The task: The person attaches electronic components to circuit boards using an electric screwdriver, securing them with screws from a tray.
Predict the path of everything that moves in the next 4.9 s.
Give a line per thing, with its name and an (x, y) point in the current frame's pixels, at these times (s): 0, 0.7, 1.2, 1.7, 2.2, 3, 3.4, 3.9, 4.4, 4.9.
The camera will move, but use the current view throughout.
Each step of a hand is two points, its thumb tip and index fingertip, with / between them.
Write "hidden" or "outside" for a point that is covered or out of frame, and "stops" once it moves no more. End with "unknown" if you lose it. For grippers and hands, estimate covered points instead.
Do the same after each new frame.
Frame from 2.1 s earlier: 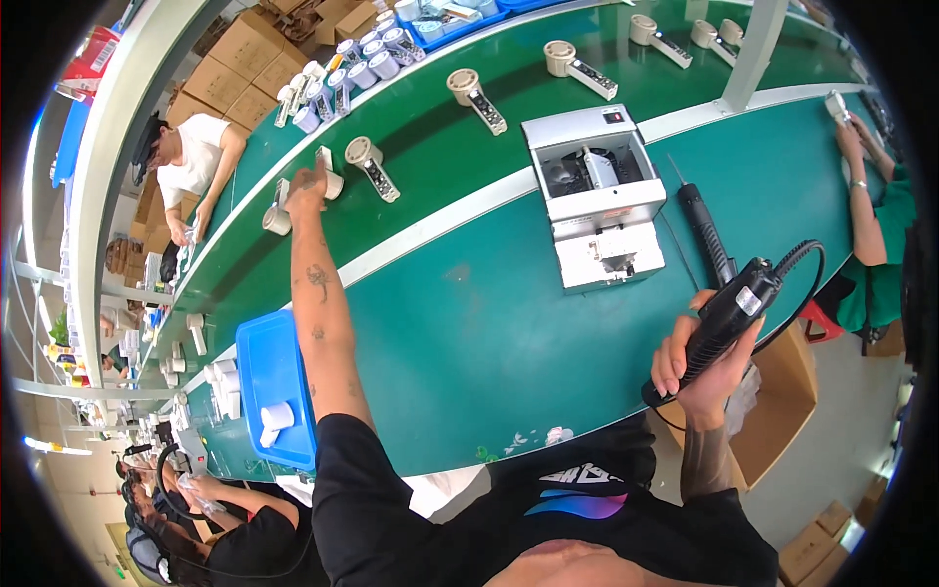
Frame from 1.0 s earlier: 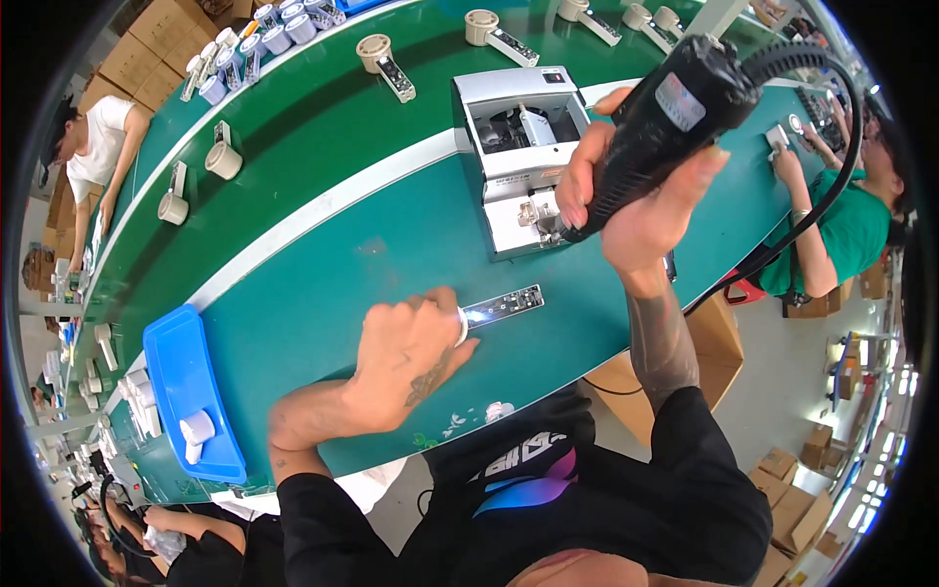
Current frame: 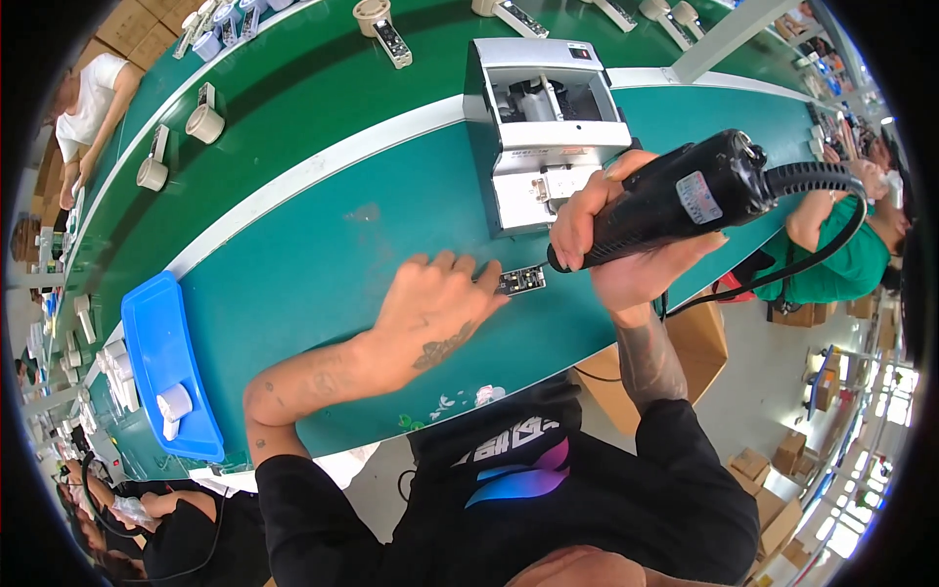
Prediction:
black electric screwdriver: (663, 201) (739, 154) (694, 203) (676, 242) (745, 231) (684, 189) (601, 165) (590, 210) (703, 130) (748, 168)
white handheld fan housing with circuit board: (508, 282) (509, 281) (510, 281) (511, 284) (525, 280) (486, 291) (482, 294) (468, 297) (491, 288) (488, 290)
left hand: (495, 303)/(479, 278) (498, 303)/(475, 288) (499, 302)/(474, 291) (497, 305)/(476, 292) (513, 304)/(491, 281) (455, 331)/(450, 264) (451, 331)/(447, 266) (461, 328)/(451, 286) (462, 331)/(464, 265) (458, 331)/(462, 266)
right hand: (737, 244)/(604, 163) (818, 240)/(694, 67) (771, 254)/(641, 141) (746, 295)/(629, 190) (816, 293)/(699, 166) (784, 234)/(615, 119) (692, 216)/(502, 142) (691, 289)/(496, 184) (801, 203)/(647, 61) (839, 255)/(730, 77)

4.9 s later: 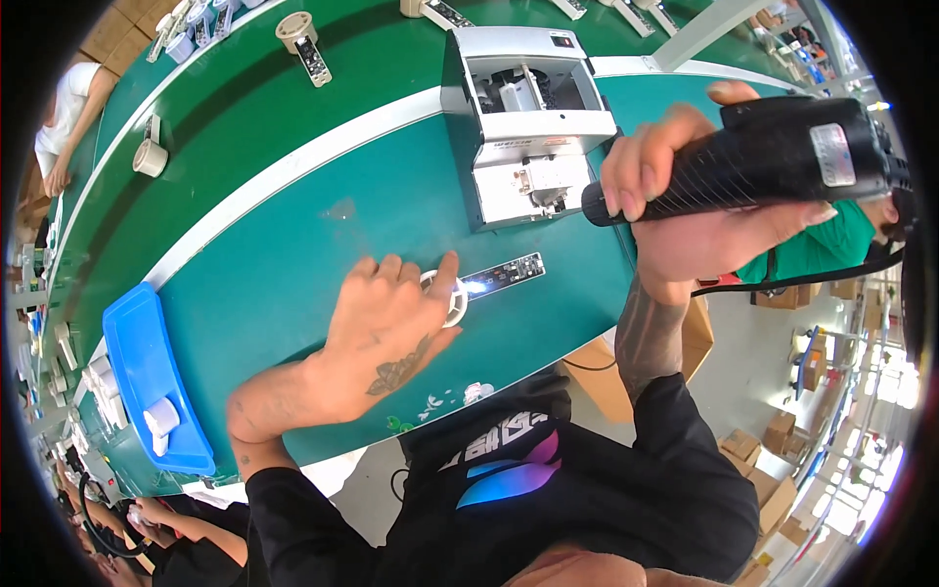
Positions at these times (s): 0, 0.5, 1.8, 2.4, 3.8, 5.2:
black electric screwdriver: (741, 161) (647, 248) (694, 126) (639, 196) (654, 187) (705, 149)
white handheld fan housing with circuit board: (471, 286) (475, 293) (528, 287) (469, 305) (200, 101) (180, 106)
white handheld fan housing with circuit board: (302, 44) (302, 44) (302, 44) (302, 44) (302, 44) (487, 304)
left hand: (443, 331)/(444, 264) (435, 333)/(440, 275) (442, 328)/(440, 274) (443, 324)/(435, 276) (215, 95)/(194, 119) (450, 308)/(428, 287)
right hand: (831, 248)/(725, 69) (702, 308)/(644, 188) (791, 181)/(619, 74) (742, 260)/(535, 140) (701, 159)/(651, 144) (762, 205)/(634, 93)

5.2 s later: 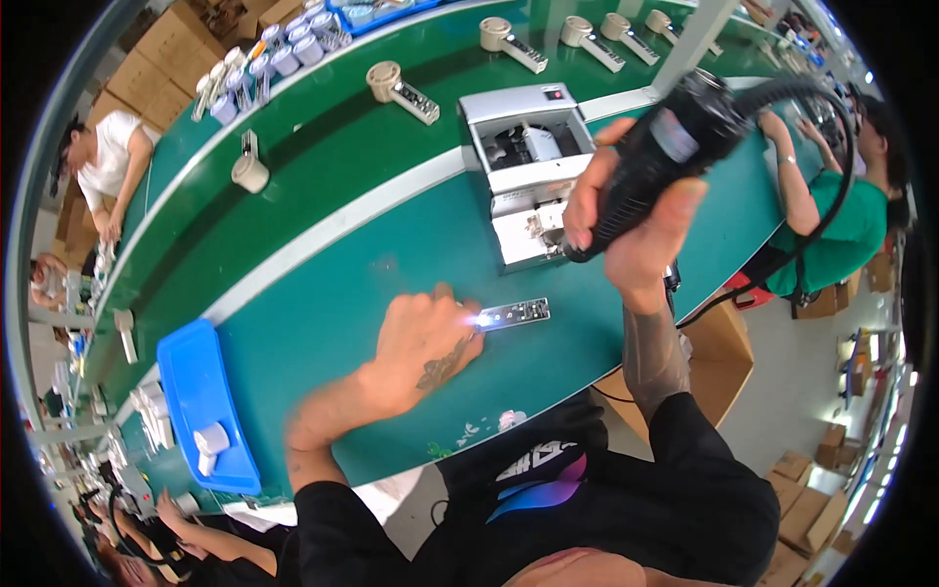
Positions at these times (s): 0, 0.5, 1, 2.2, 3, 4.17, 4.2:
black electric screwdriver: (656, 161) (630, 206) (631, 232) (637, 226) (683, 245) (548, 205) (547, 208)
right hand: (705, 194)/(598, 129) (687, 232)/(583, 180) (703, 273)/(593, 214) (707, 255)/(588, 191) (766, 295)/(645, 186) (601, 253)/(484, 197) (601, 255)/(484, 200)

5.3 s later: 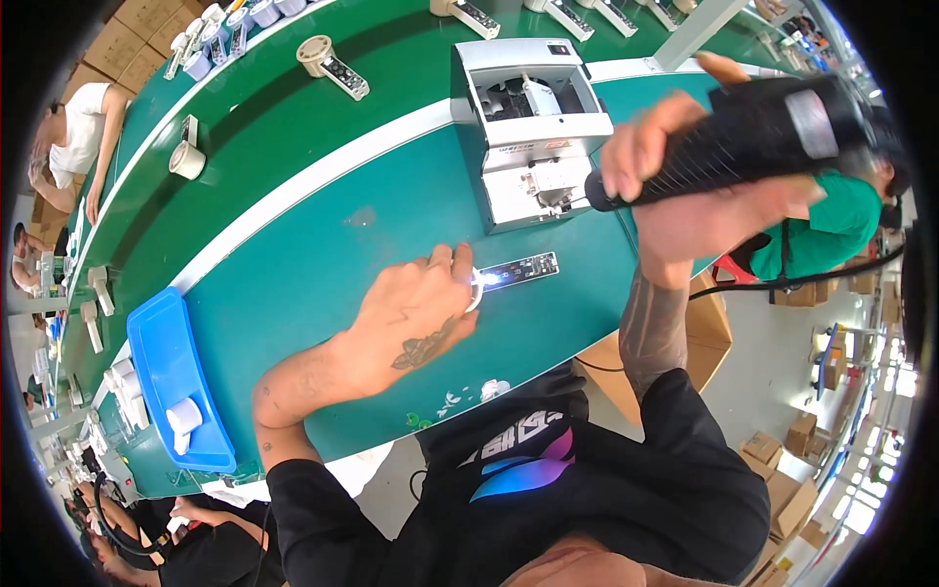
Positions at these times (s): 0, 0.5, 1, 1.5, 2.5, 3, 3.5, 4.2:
black electric screwdriver: (731, 142) (719, 140) (696, 143) (690, 164) (773, 167) (695, 118) (681, 116) (608, 181)
left hand: (464, 313)/(460, 252) (457, 311)/(449, 267) (457, 314)/(452, 263) (456, 310)/(449, 263) (462, 315)/(454, 269) (458, 314)/(453, 262) (461, 313)/(456, 262) (459, 307)/(453, 272)
right hand: (821, 238)/(689, 54) (803, 195)/(656, 62) (788, 219)/(627, 88) (796, 235)/(667, 103) (871, 311)/(786, 158) (797, 175)/(636, 37) (785, 176)/(620, 41) (702, 232)/(512, 148)

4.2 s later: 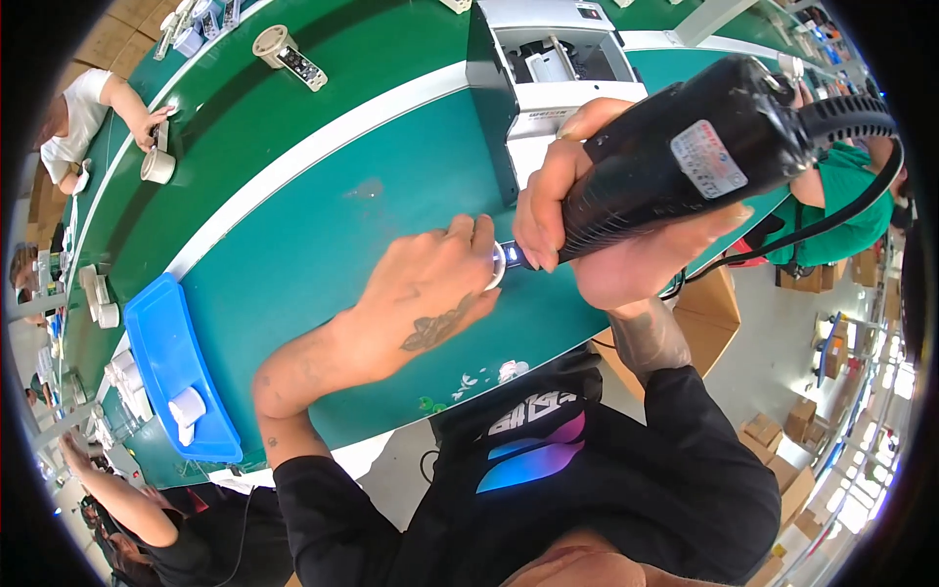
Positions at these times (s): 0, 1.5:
black electric screwdriver: (668, 161) (825, 198)
white handheld fan housing with circuit board: (505, 258) (433, 269)
left hand: (477, 287)/(470, 249) (398, 295)/(398, 227)
right hand: (769, 232)/(549, 114) (857, 297)/(834, 96)

